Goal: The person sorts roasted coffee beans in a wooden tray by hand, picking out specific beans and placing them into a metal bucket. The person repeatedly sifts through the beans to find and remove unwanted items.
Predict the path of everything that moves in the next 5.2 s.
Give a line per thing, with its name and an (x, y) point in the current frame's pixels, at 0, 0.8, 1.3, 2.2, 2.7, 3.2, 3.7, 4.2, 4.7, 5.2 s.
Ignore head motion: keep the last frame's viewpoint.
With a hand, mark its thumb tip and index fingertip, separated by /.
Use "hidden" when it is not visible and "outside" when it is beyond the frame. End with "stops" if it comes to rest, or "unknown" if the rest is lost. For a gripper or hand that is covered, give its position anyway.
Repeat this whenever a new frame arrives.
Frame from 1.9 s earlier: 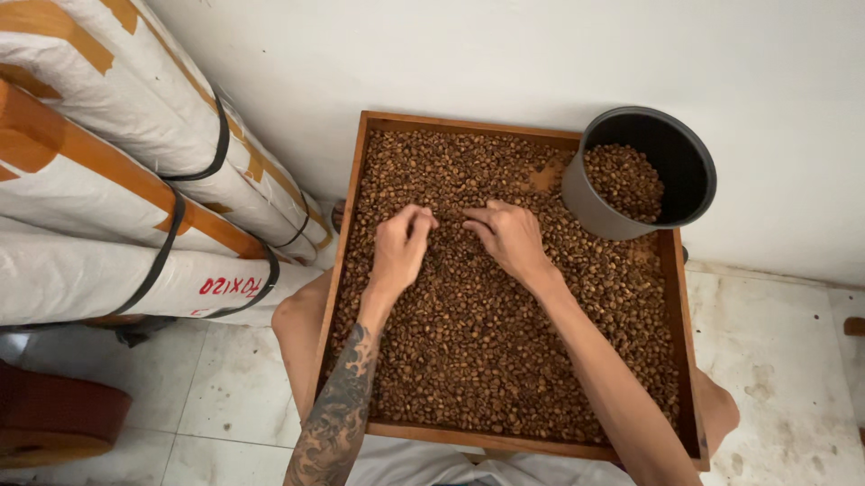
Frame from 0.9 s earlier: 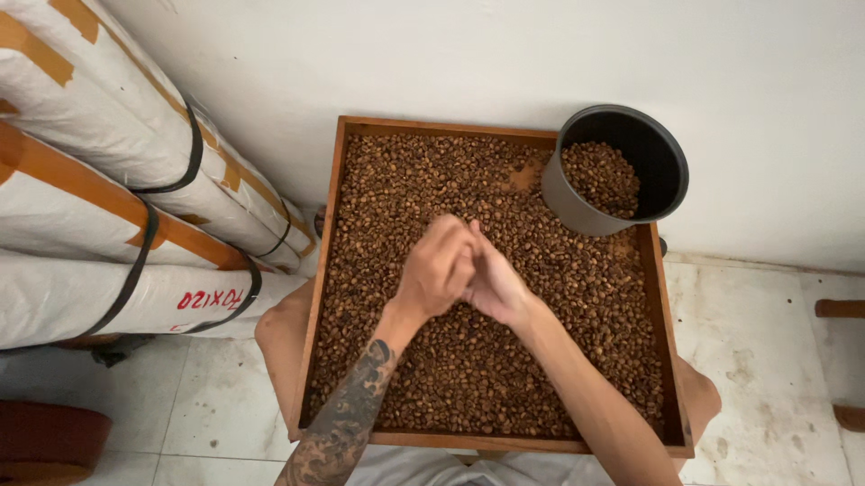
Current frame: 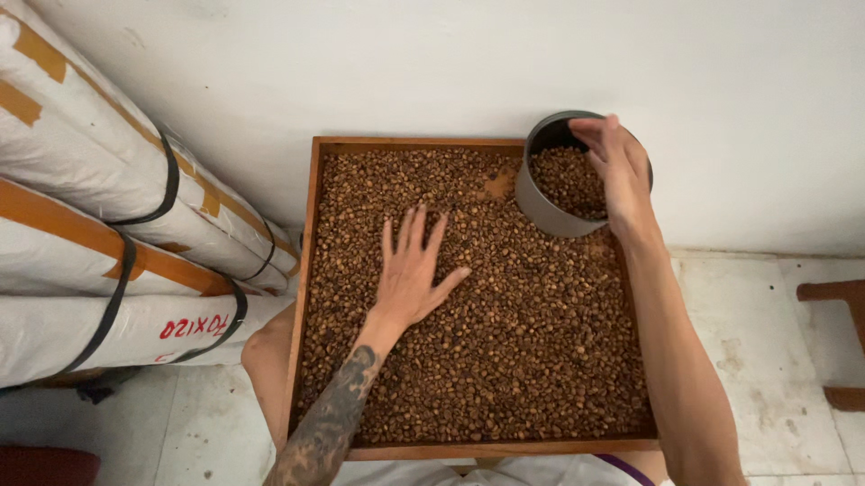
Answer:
layer of roasted coffee beans: (466, 294) (485, 292) (477, 304) (465, 304) (465, 292) stops
left hand: (473, 265)/(444, 218) (450, 211)/(441, 174) (351, 276)/(352, 254) (482, 286)/(454, 231) (529, 382)/(531, 328) (439, 288)/(426, 253) (435, 254)/(427, 252) (423, 245)/(423, 241) (440, 245)/(434, 246) (399, 235)/(413, 236)
right hand: (614, 112)/(572, 123) (506, 384)/(512, 303) (354, 370)/(344, 320) (510, 337)/(507, 286) (553, 300)/(552, 268) (484, 280)/(483, 266) (470, 253)/(468, 252) (452, 253)/(447, 245) (467, 256)/(465, 250) (477, 243)/(464, 243)

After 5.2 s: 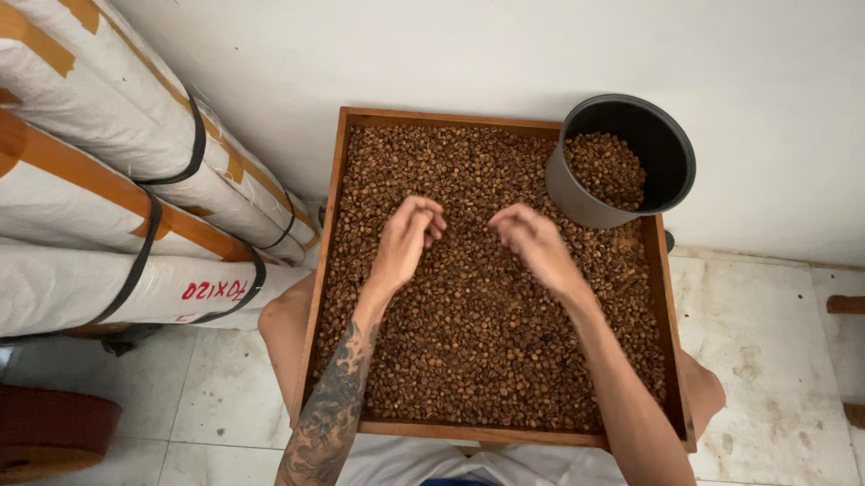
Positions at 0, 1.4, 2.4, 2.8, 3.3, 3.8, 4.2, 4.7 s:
left hand: (425, 213)/(439, 215) (451, 230)/(446, 230) (463, 233)/(463, 231) (413, 211)/(433, 229) (441, 228)/(442, 234) (416, 221)/(431, 231) (427, 218)/(431, 229) (458, 239)/(456, 226)
right hand: (506, 227)/(492, 225) (521, 203)/(504, 215) (490, 237)/(488, 230) (514, 222)/(502, 226) (482, 265)/(481, 259) (486, 278)/(484, 267) (485, 255)/(486, 255) (498, 219)/(526, 236)

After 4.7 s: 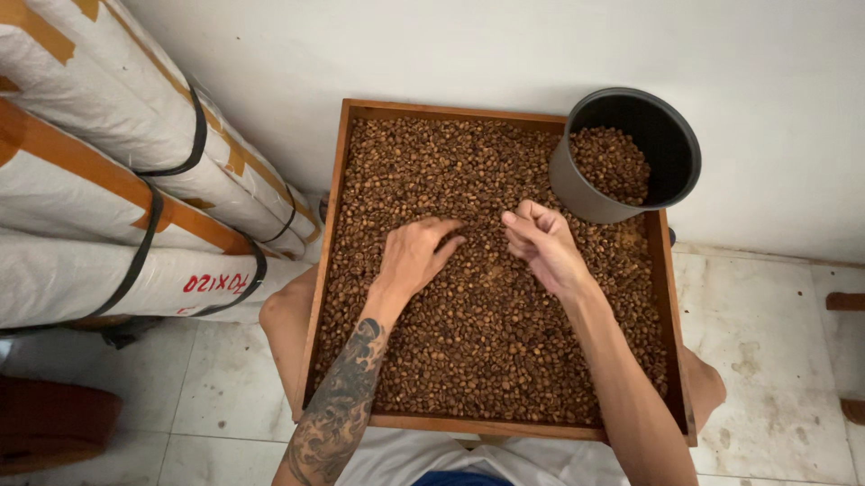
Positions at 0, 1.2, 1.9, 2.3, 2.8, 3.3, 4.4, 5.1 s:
handful of coffee beans: hidden hidden (458, 191) (475, 202) (497, 215) hidden hidden (485, 231)
left hand: (461, 233)/(459, 220) (395, 190)/(411, 213) (393, 179)/(402, 198) (380, 184)/(391, 206) (423, 213)/(415, 207) (400, 193)/(407, 222) (417, 195)/(420, 225) (457, 210)/(451, 233)
right hand: (502, 213)/(531, 231) (472, 210)/(475, 211) (433, 200)/(433, 190) (418, 195)/(418, 188) (470, 227)/(469, 214) (477, 231)/(466, 227) (480, 185)/(480, 179) (481, 192)/(457, 223)

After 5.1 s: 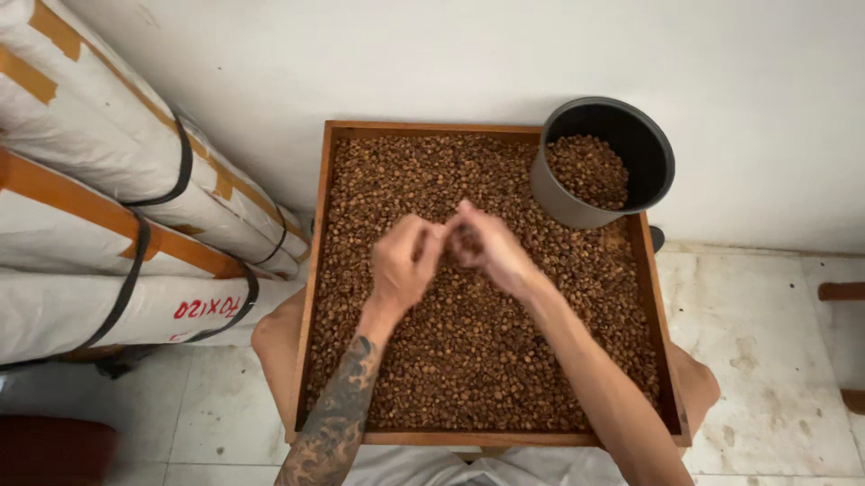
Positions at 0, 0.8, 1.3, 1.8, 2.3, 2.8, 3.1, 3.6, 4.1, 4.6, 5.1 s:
handful of coffee beans: (468, 243) (618, 160) hidden hidden hidden hidden hidden hidden hidden hidden hidden
left hand: (439, 223)/(434, 246) (474, 244)/(472, 220) (568, 350)/(581, 289) (457, 244)/(441, 208) (428, 227)/(412, 203) (442, 231)/(419, 195) (408, 216)/(394, 183) (434, 227)/(404, 190) (526, 247)/(505, 198) (503, 360)/(500, 313) (431, 313)/(439, 303)
right hand: (461, 205)/(440, 236) (624, 123)/(610, 137) (623, 203)/(608, 190) (530, 292)/(555, 243) (426, 387)/(417, 324) (492, 352)/(501, 281) (405, 408)/(380, 353) (474, 280)/(477, 235) (545, 317)/(544, 285) (460, 195)/(481, 158) (423, 337)/(414, 279)

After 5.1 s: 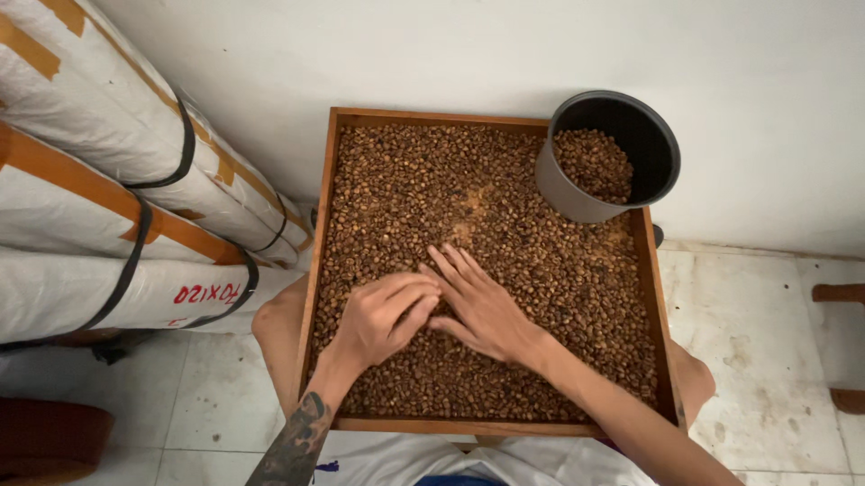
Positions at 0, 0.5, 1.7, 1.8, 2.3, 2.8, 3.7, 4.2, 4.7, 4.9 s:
left hand: (436, 299)/(443, 290) (500, 352)/(501, 289) (410, 232)/(411, 221) (410, 227)/(412, 221) (385, 200)/(397, 199) (421, 230)/(413, 231) (446, 230)/(438, 226) (435, 223)/(432, 222) (451, 233)/(449, 229) (456, 237)/(455, 233)
right hand: (426, 324)/(418, 267) (540, 286)/(548, 241) (458, 271)/(455, 261) (450, 266)/(448, 253) (477, 221)/(465, 219) (456, 240)/(453, 237) (500, 227)/(491, 233) (558, 234)/(563, 228) (599, 225)/(581, 231) (536, 246)/(534, 245)

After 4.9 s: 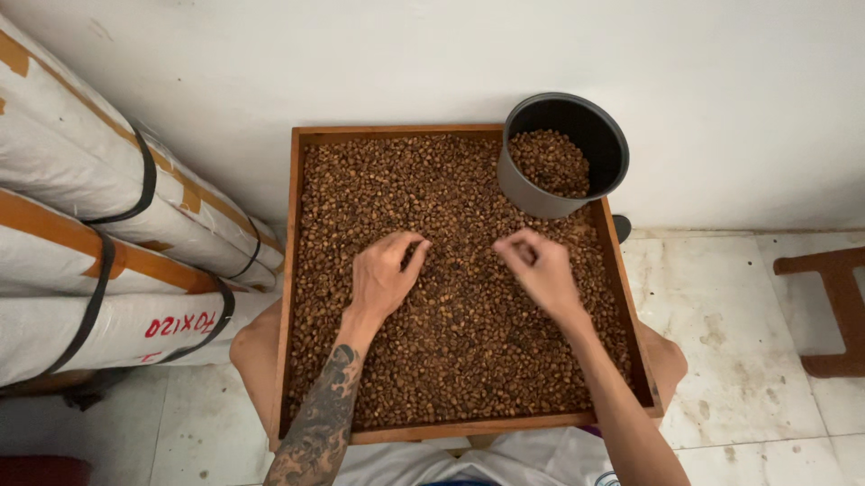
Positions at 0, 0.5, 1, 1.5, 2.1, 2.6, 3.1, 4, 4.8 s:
left hand: (423, 244)/(422, 241) (446, 252)/(446, 241) (410, 236)/(424, 250) (478, 293)/(482, 283) (481, 306)/(481, 299) (472, 303)/(475, 294) (452, 259)/(457, 274) (451, 264)/(446, 282) (455, 258)/(445, 268)
right hand: (500, 245)/(499, 245) (534, 237)/(520, 244) (480, 245)/(483, 240) (499, 308)/(494, 297) (500, 311)/(495, 294) (553, 279)/(540, 288) (498, 278)/(497, 273) (519, 293)/(520, 285) (527, 271)/(529, 263)

